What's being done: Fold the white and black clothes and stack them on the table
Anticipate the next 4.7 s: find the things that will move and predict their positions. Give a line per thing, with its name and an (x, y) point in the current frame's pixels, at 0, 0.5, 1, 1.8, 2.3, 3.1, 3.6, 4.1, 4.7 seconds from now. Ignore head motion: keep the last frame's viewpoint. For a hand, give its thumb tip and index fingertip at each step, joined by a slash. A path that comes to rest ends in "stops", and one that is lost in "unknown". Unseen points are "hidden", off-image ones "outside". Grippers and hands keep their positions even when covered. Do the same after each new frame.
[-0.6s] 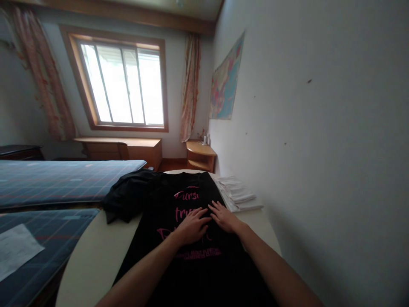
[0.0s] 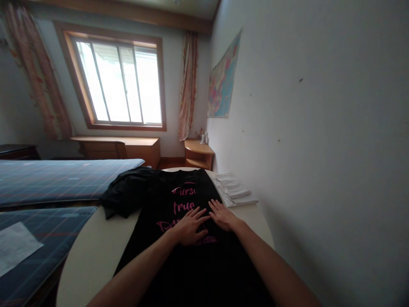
left hand: (208, 233)/(212, 217) (208, 233)/(215, 228) (213, 237)/(216, 234) (218, 288)/(236, 288) outside/(238, 284) outside/(257, 305) (152, 191)/(151, 182) (136, 175)/(136, 172) (141, 159)/(139, 159)
right hand: (209, 213)/(209, 203) (215, 218)/(212, 210) (242, 261)/(238, 248) (208, 221)/(206, 211) (202, 209)/(203, 201) (209, 224)/(209, 211) (203, 208)/(209, 209) (202, 207)/(204, 202) (181, 203)/(182, 194)

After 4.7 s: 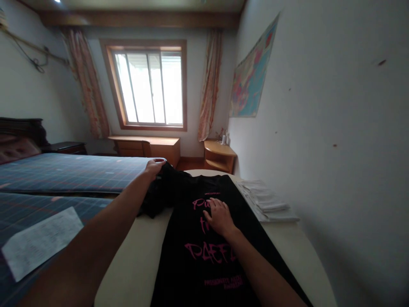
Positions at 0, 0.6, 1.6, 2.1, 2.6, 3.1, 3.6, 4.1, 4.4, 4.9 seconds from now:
black T-shirt with pink lettering: (211, 237) (211, 235) (210, 235) (210, 234) (208, 233) stops
left hand: (167, 161)/(165, 160) (166, 175)/(154, 172) (166, 185)/(167, 182) (185, 209)/(191, 202) (169, 210)/(175, 195) (168, 211)/(177, 199) (169, 211)/(179, 205) (173, 205)/(180, 201) (175, 201)/(179, 202) (176, 202)/(174, 196)
right hand: (205, 211)/(206, 201) (167, 215)/(171, 201) (179, 202)/(184, 190) (188, 195)/(197, 186) (190, 187)/(200, 177) (203, 186)/(200, 183) (190, 180)/(193, 175) (188, 178)/(184, 168) (183, 184)/(184, 177) (183, 192)/(186, 186)

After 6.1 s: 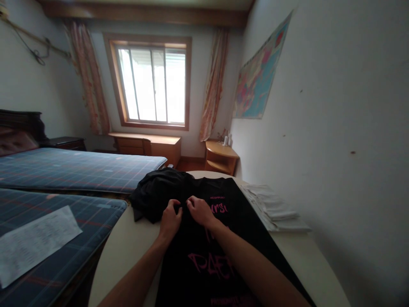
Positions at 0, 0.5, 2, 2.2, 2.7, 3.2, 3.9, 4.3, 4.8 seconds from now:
black T-shirt with pink lettering: (213, 242) (214, 240) (232, 240) (232, 241) (234, 246) (225, 233) (222, 234) (225, 235) (226, 237)
left hand: (180, 207)/(180, 203) (187, 211)/(182, 211) (219, 234)/(222, 225) (220, 240)/(222, 227) (222, 244)/(220, 228) (209, 226)/(209, 218) (209, 247)/(203, 234) (206, 248)/(202, 237) (207, 262)/(211, 237)
right hand: (188, 202)/(187, 205) (184, 200)/(188, 187) (212, 195)/(210, 187) (211, 198)/(210, 192) (217, 225)/(216, 212) (212, 206)/(214, 197) (215, 244)/(218, 220) (220, 266)/(217, 240) (225, 259)/(220, 238)

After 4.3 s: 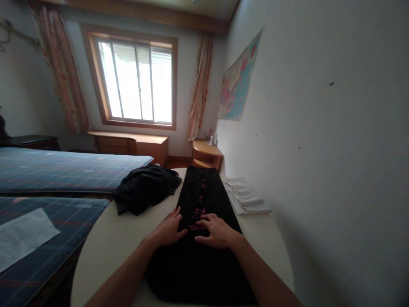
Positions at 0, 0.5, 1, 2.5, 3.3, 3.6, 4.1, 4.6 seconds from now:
left hand: (186, 231)/(182, 223) (185, 240)/(190, 221) (186, 259)/(196, 236) (207, 289)/(220, 251) (205, 291)/(224, 255) (212, 291)/(224, 251) (196, 246)/(208, 237) (190, 234)/(195, 218)
right hand: (195, 242)/(195, 224) (201, 237)/(198, 221) (200, 233)/(190, 223) (205, 225)/(201, 218) (198, 190)/(199, 187) (198, 193)/(200, 187) (196, 205)/(197, 197) (198, 273)/(190, 239)

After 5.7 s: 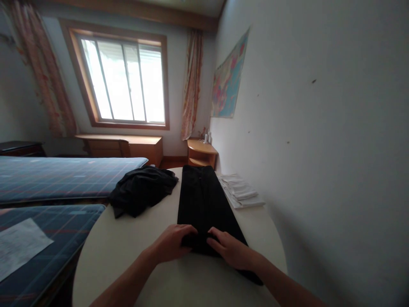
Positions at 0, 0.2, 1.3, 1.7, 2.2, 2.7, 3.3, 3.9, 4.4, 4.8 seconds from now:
black T-shirt with pink lettering: (204, 213) (204, 214) (205, 209) (203, 205) (201, 202) (201, 218) (201, 239) (200, 234) stops
left hand: (194, 249)/(196, 237) (194, 240)/(193, 237) (187, 202)/(187, 204) (190, 185)/(190, 186) (193, 228)/(197, 218) (187, 261)/(190, 259) (188, 202)/(192, 200) (185, 191)/(190, 189) (195, 191)/(197, 190) (198, 195)/(199, 188)
right hand: (207, 240)/(206, 242) (214, 260)/(210, 235) (226, 204)/(220, 200) (219, 190)/(215, 186) (207, 229)/(204, 219) (215, 264)/(210, 260) (208, 225)/(205, 225) (207, 212)/(205, 213) (207, 212)/(205, 213) (206, 213)/(203, 203)

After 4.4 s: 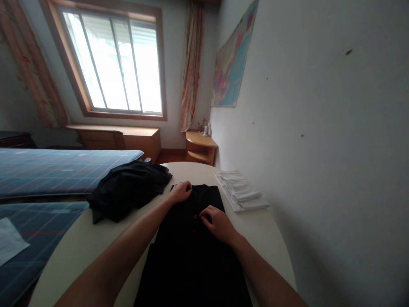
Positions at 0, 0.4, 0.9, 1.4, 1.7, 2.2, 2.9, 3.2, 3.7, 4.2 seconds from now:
black T-shirt with pink lettering: (193, 242) (194, 242) (193, 241) (193, 242) (192, 242) (194, 244) (194, 249) (193, 249) (195, 226) (196, 228)
left hand: (190, 191)/(192, 189) (193, 194)/(194, 186) (202, 195)/(207, 191) (202, 194)/(205, 186) (201, 194)/(207, 188) (193, 207)/(194, 208) (166, 259)/(172, 246) (163, 243)/(178, 234) (177, 174)/(185, 170) (173, 187)/(180, 178)
right hand: (202, 217)/(200, 218) (200, 218)/(198, 206) (202, 215)/(200, 205) (205, 211)/(203, 204) (205, 216)/(203, 205) (208, 218)/(206, 216) (217, 256)/(216, 246) (220, 241)/(215, 238) (218, 176)/(214, 173) (213, 187)/(209, 183)

